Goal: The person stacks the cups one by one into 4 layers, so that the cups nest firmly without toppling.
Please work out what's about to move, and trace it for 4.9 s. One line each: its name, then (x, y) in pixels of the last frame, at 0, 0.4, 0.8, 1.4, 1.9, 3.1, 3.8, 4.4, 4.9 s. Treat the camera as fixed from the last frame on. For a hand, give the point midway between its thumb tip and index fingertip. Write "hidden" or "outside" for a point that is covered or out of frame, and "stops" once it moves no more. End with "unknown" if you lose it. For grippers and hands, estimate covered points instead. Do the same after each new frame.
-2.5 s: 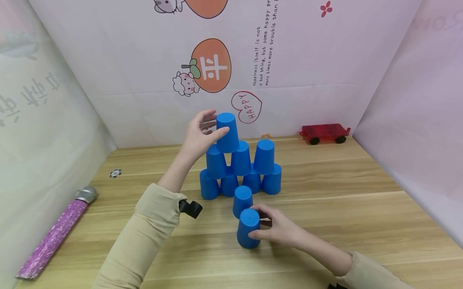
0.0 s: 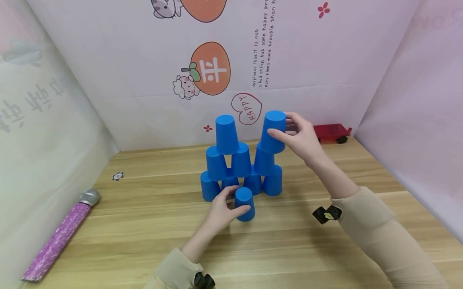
blue plastic cup: (273, 132) (256, 132) (251, 132) stops
blue plastic cup: (245, 204) (244, 204) (244, 204) (242, 204) (235, 203) (208, 157) (214, 119) (226, 101) (237, 97)
left hand: (248, 196) (249, 196) (249, 196) (247, 196) (239, 193) (209, 146) (216, 105) (230, 85) (243, 81)
right hand: (278, 121) (260, 123) (256, 123) (256, 126) (271, 129) (284, 168) (278, 174) stops

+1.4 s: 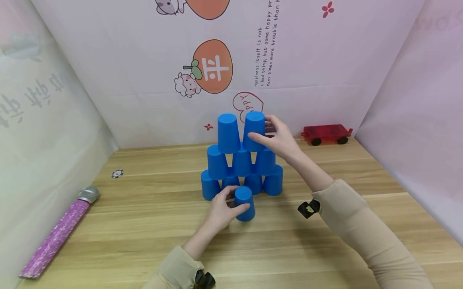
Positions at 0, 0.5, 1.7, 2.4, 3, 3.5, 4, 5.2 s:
blue plastic cup: (244, 203) (236, 203) (211, 156) (218, 117) (230, 99) (241, 96) stops
left hand: (249, 195) (241, 192) (212, 144) (221, 103) (234, 83) (247, 80) (246, 84) (206, 124)
right hand: (259, 126) (273, 128) (286, 168) (280, 174) stops

